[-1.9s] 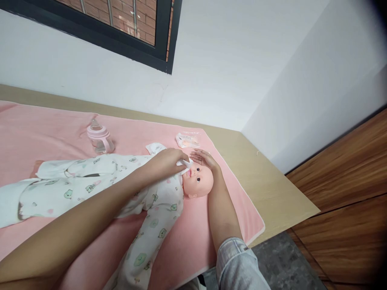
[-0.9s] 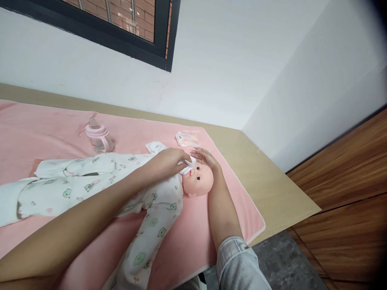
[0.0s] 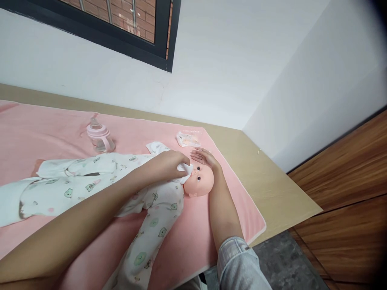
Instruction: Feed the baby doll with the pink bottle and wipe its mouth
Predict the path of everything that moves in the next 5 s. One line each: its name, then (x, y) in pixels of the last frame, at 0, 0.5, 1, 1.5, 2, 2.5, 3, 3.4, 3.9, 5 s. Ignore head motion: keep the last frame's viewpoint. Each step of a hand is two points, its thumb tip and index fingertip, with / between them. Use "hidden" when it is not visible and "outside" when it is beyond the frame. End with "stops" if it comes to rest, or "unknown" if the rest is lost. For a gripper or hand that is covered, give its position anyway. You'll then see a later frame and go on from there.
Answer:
white wipe: (184, 172) (184, 171) (183, 167) (186, 165) (190, 165) (190, 165) (183, 147) (174, 144) (194, 144) (188, 138)
left hand: (183, 172)/(186, 173) (183, 172)/(179, 174) (184, 168)/(184, 170) (185, 165)/(188, 165) (187, 166)/(192, 168) (187, 164)/(193, 167) (182, 155)/(187, 156) (169, 143)/(172, 143) unknown
right hand: (198, 150)/(196, 148) (198, 150)/(196, 148) (198, 150)/(196, 149) (198, 151)/(196, 149) (198, 151)/(196, 148) (198, 150)/(196, 148) (204, 143)/(200, 143) (186, 147)/(179, 151) (201, 145)/(195, 143) (211, 141)/(208, 138)

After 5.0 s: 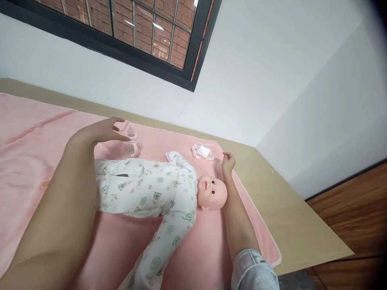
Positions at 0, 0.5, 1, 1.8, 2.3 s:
pink baby bottle: (130, 143) (132, 142) (151, 145) (192, 152) (194, 157)
clear bottle cap: hidden (217, 170) (218, 170) (216, 140) (202, 148)
left hand: (134, 140)/(123, 121) (133, 146)/(132, 137) unknown
right hand: (226, 156)/(223, 153) (217, 167)/(225, 160) (217, 167)/(225, 162) (209, 145)/(221, 125) (201, 153)/(207, 127)

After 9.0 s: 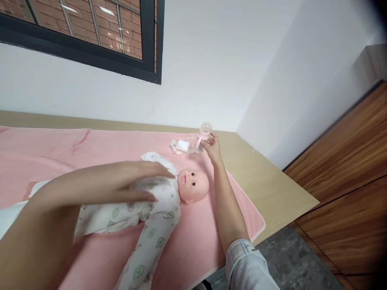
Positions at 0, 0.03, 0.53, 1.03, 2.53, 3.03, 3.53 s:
pink baby bottle: (201, 141) (200, 139) (163, 145) (158, 148) hidden hidden (92, 156)
clear bottle cap: (206, 129) (205, 126) (169, 126) (170, 135) (206, 162) stops
right hand: (201, 142)/(210, 133) (200, 141)/(208, 131) (161, 153)/(170, 128) (163, 156)/(172, 126) (207, 154)/(213, 152) (209, 154)/(213, 153) (211, 151)/(209, 149)

